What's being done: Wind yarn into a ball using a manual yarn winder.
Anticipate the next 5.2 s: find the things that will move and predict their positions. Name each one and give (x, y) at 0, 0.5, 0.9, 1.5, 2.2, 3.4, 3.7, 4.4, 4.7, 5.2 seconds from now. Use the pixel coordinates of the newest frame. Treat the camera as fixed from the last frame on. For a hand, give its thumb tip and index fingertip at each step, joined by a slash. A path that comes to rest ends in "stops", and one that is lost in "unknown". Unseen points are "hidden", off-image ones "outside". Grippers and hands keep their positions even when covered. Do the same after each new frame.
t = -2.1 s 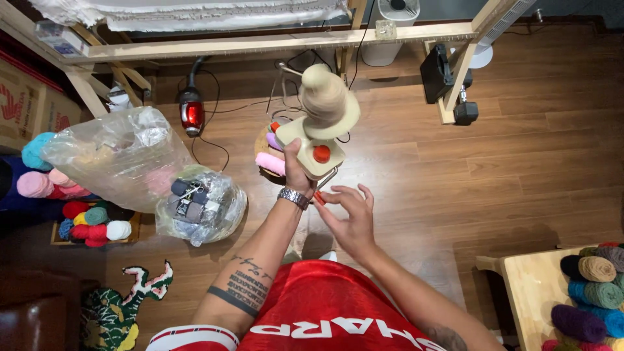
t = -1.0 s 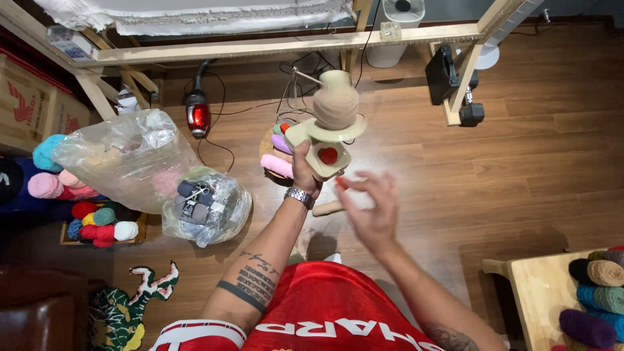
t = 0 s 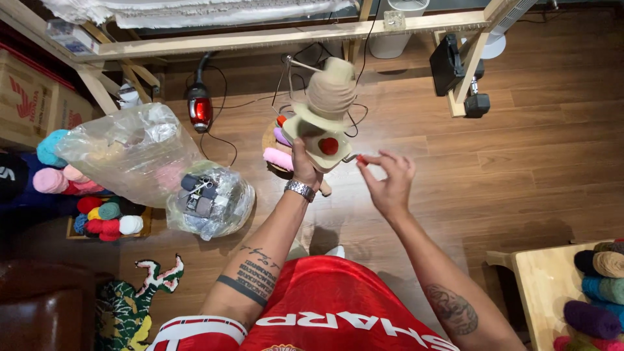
cream hand-crank yarn winder with beige yarn: (323, 119) (324, 117) (322, 121) (325, 120) (321, 122) (336, 112) (338, 116) (328, 117) (325, 112) (323, 113)
left hand: (302, 133)/(311, 121) (306, 131)/(313, 119) (300, 135)/(315, 123) (303, 131)/(312, 119) (305, 136)/(315, 127) (315, 127)/(329, 116) (321, 124)/(325, 113) (311, 128)/(322, 120) (304, 127)/(327, 114) (307, 124)/(318, 112)
right hand: (358, 165)/(364, 159) (323, 196)/(330, 189) (367, 158)/(376, 153) (373, 155)/(380, 150) (368, 158)/(376, 153) (378, 159)/(384, 152) (364, 169)/(369, 159) (368, 163)/(377, 152) (336, 188)/(337, 178) (328, 193)/(331, 182)

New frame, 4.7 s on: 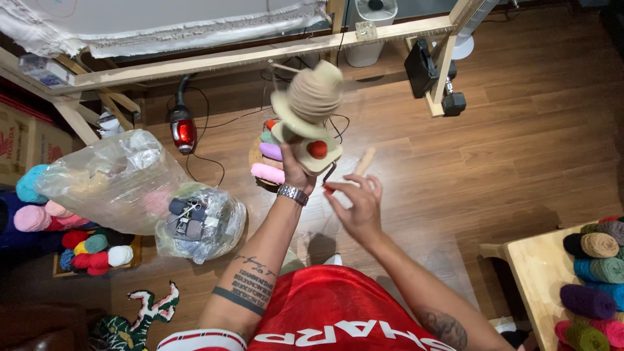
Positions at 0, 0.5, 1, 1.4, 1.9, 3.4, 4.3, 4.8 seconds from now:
cream hand-crank yarn winder with beige yarn: (308, 123) (307, 124) (310, 130) (310, 132) (304, 128) (295, 133) (290, 137) (286, 130)
left hand: (289, 140)/(310, 125) (292, 136)/(302, 123) (295, 142)/(305, 131) (295, 144)/(307, 134) (284, 146)/(298, 137) (275, 148)/(290, 135) (277, 151)/(289, 138) (273, 146)/(283, 132)
right hand: (326, 196)/(326, 186) (318, 201)/(320, 190) (352, 171)/(355, 162) (353, 178)/(353, 170) (319, 202)/(320, 194) (335, 182)/(336, 177) (345, 166)/(348, 158) (326, 190)/(328, 183)

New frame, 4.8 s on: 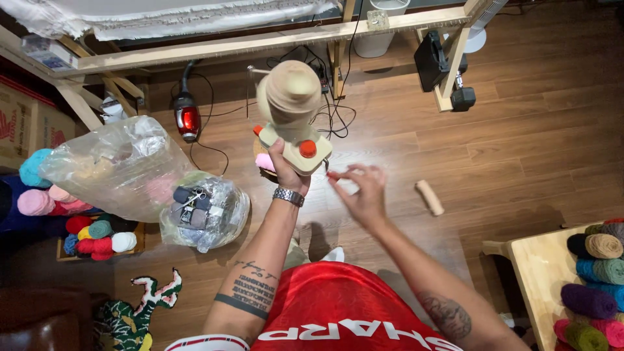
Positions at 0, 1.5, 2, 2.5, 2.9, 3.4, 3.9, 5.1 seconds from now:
cream hand-crank yarn winder with beige yarn: (293, 121) (312, 121) (311, 122) (310, 126) (310, 118) (313, 122) (304, 120) (311, 127)
left hand: (279, 137)/(290, 123) (295, 133)/(302, 121) (284, 133)/(297, 122) (287, 139)/(302, 125) (286, 133)/(297, 121) (296, 138)/(307, 128) (284, 137)/(302, 125) (294, 140)/(301, 130)
right hand: (332, 184)/(334, 177) (365, 156)/(368, 151) (317, 200)/(319, 194) (359, 157)/(364, 150) (319, 197)/(321, 186) (359, 150)/(365, 143) (325, 193)/(324, 183) (343, 175)/(348, 167)

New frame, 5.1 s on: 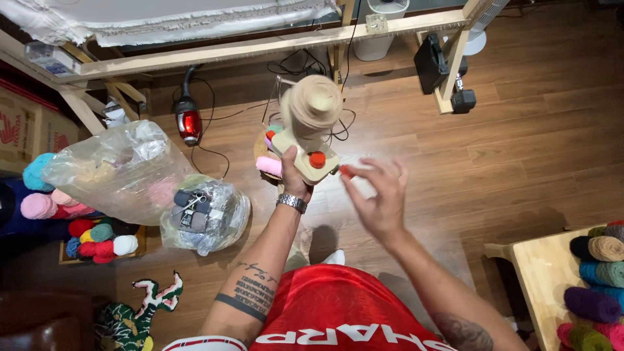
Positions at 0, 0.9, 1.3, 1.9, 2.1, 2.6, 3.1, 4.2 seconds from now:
right hand: (341, 179)/(345, 171) (317, 203)/(320, 192) (364, 162)/(369, 155) (340, 192)/(341, 183) (361, 161)/(366, 153) (342, 184)/(343, 176) (315, 208)/(319, 197) (364, 162)/(370, 154)

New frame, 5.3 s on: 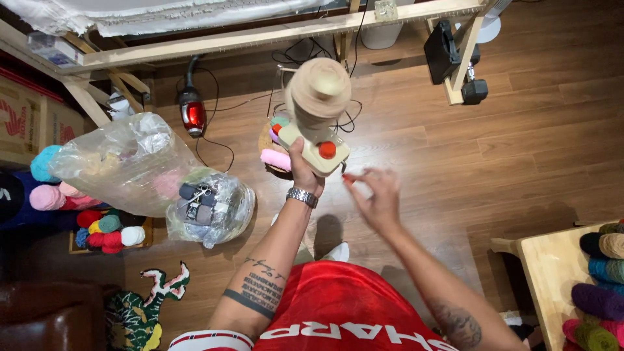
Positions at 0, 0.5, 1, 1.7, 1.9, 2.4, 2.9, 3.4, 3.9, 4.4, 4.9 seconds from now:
right hand: (347, 186)/(351, 179) (325, 199)/(330, 192) (370, 161)/(375, 154) (372, 156)/(376, 148) (343, 179)/(346, 171) (371, 160)/(373, 153) (345, 189)/(344, 182) (335, 185)/(337, 178) (365, 155)/(366, 148) (326, 196)/(327, 189) (363, 154)/(367, 146)

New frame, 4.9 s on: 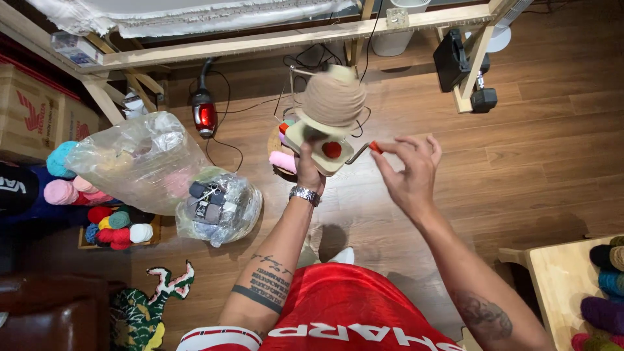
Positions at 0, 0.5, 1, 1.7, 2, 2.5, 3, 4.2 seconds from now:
right hand: (373, 155)/(377, 147) (357, 173)/(359, 165) (334, 198)/(337, 189) (336, 197)/(340, 190) (374, 166)/(378, 159) (344, 192)/(347, 184) (346, 185)/(353, 178) (369, 167)/(372, 162)

